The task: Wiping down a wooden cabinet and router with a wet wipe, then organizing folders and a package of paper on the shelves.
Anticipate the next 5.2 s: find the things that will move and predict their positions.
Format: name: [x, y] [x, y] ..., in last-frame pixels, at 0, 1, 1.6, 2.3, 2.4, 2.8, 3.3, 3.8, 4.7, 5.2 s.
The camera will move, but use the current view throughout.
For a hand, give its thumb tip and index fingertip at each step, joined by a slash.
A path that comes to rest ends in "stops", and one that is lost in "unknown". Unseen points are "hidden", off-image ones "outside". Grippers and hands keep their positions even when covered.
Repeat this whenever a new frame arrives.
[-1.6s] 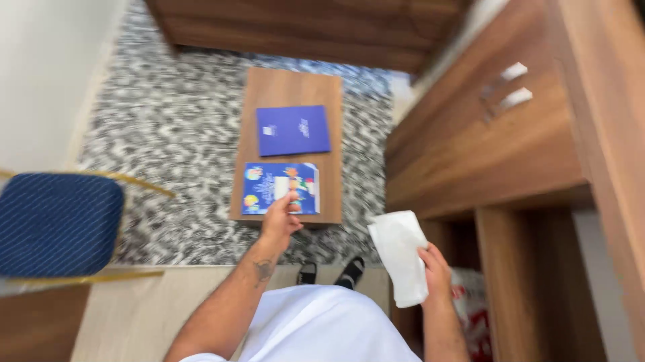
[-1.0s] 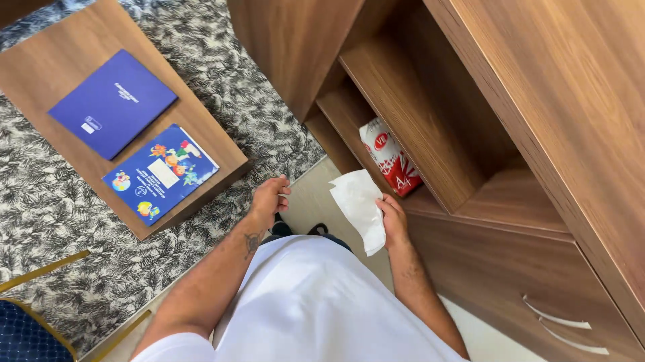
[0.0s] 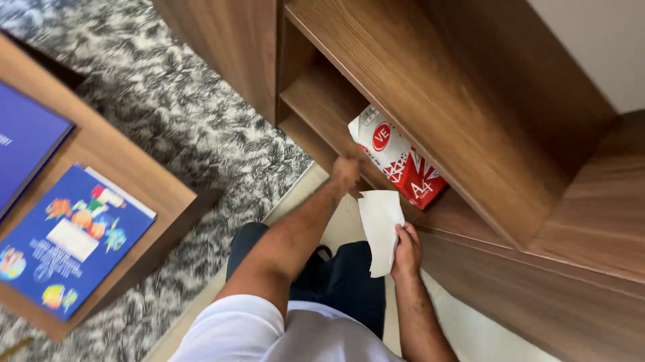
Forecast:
white wet wipe: [382, 228] [422, 190] [415, 152] [374, 52] [336, 53] [295, 99] [385, 96] [328, 209] [373, 222] [465, 311]
red and white A4 paper package: [399, 159] [365, 154] [336, 155] [253, 186] [253, 192] [256, 190] [267, 184] [342, 136] [411, 135] hidden
left hand: [363, 152]/[361, 159] [340, 162]/[339, 161] [322, 162]/[325, 155] [247, 216]/[243, 196] [245, 216]/[239, 196] [246, 213]/[243, 193] [256, 204]/[257, 184] [322, 156]/[331, 143] [403, 143]/[397, 146] [477, 343]/[516, 284]
right hand: [399, 225]/[396, 220] [425, 204]/[425, 198] [404, 155]/[414, 146] [360, 58]/[374, 51] [319, 57]/[328, 45] [297, 118]/[293, 96] [391, 99]/[392, 93] [349, 202]/[343, 194] [387, 234]/[385, 220] [522, 257]/[475, 243]

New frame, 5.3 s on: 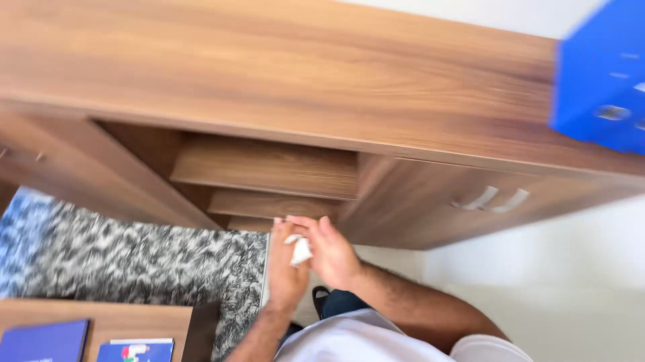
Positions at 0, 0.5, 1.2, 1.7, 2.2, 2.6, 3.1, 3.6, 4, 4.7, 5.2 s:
white wet wipe: [299, 249] [424, 235] outside outside outside [584, 221] [488, 222] [459, 220] [442, 222] [479, 249] [592, 261]
blue lever arch binder: [600, 80] [600, 80] [600, 80] [610, 50] [578, 44] [477, 100] [273, 284] [304, 244] [322, 226] [355, 171] [370, 168]
left hand: [303, 253]/[299, 230] [445, 225]/[434, 233] outside outside outside/[621, 26] [553, 182]/[512, 137] outside/[343, 348] [330, 321]/[287, 309] [336, 289]/[297, 272] [362, 180]/[335, 158] [544, 244]/[555, 219]
right hand: [323, 222]/[294, 221] [465, 252]/[445, 232] outside/[643, 184] outside [644, 198]/[644, 192] [573, 209]/[570, 205] [476, 215]/[471, 212] [446, 214]/[441, 210] [429, 217]/[424, 214] [469, 238]/[463, 233] [585, 246]/[579, 237]

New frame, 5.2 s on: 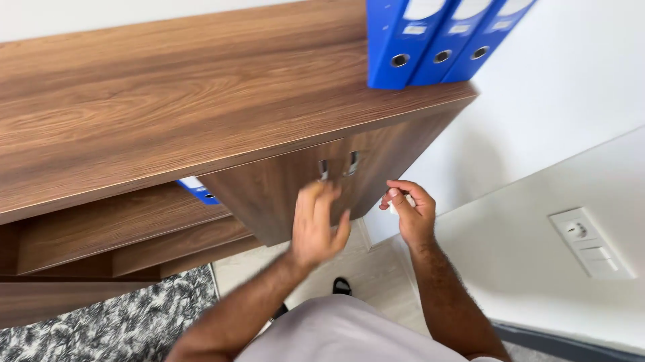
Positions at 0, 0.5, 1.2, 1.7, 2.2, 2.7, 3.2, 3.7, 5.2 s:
white wet wipe: [401, 203] [432, 179] [375, 195] [271, 260] [271, 235] [278, 237] [295, 239] [329, 220] [427, 197]
blue lever arch binder: [405, 35] [379, 4] [230, 134] outside [162, 274] [156, 257] [178, 195] stops
blue lever arch binder: [457, 33] [457, 33] [457, 33] [457, 33] [457, 33] [457, 33] [457, 33] [457, 33] [376, 13]
left hand: [342, 211]/[332, 189] [427, 52]/[369, 10] [332, 216]/[264, 204] outside [212, 325]/[168, 328] [206, 294]/[165, 297] [206, 205]/[159, 200] [221, 219]/[199, 216] [361, 93]/[347, 89]
right hand: [392, 193]/[388, 185] [416, 183]/[419, 165] [362, 199]/[353, 194] [264, 269]/[251, 270] [262, 245]/[254, 241] [267, 244]/[260, 238] [283, 244]/[276, 237] [318, 223]/[312, 215] [415, 197]/[410, 193]

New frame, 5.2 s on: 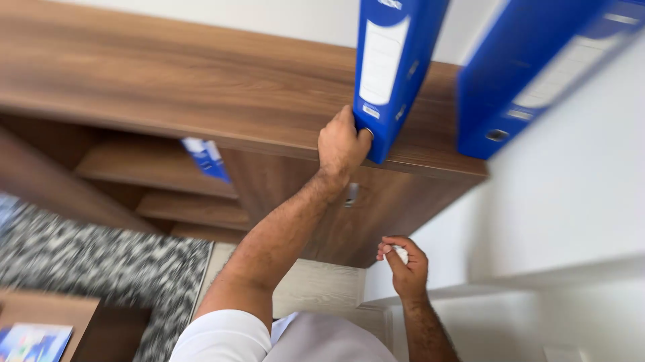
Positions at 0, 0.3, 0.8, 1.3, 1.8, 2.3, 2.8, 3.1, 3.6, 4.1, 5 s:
white wet wipe: [397, 252] [327, 237] [268, 255] [215, 271] [167, 285] [213, 283] [220, 283] [225, 281] [278, 287] [381, 259] [435, 292]
blue lever arch binder: [391, 65] [275, 95] [127, 203] [40, 232] [4, 230] [76, 213] [83, 197] [105, 168] [169, 148] [178, 150] [178, 150]
blue lever arch binder: [534, 75] [534, 75] [534, 75] [534, 75] [534, 75] [534, 75] [534, 75] [534, 75] [534, 75] [534, 75] [499, 84]
left hand: [361, 127]/[351, 120] [252, 190]/[241, 167] [103, 331]/[66, 308] [37, 351]/outside [78, 289]/[28, 288] [127, 262]/[88, 254] [142, 251]/[105, 240] [166, 207]/[130, 192] [203, 163]/[171, 149] [330, 258]/[334, 244] [462, 133]/[451, 104]
right hand: [386, 247]/[383, 241] [319, 236]/[316, 208] [175, 270]/[159, 243] [119, 271]/[117, 255] [151, 284]/[155, 269] [200, 278]/[204, 263] [208, 277]/[210, 265] [213, 275]/[215, 263] [269, 278]/[272, 266] [378, 247]/[377, 239] [433, 276]/[430, 271]

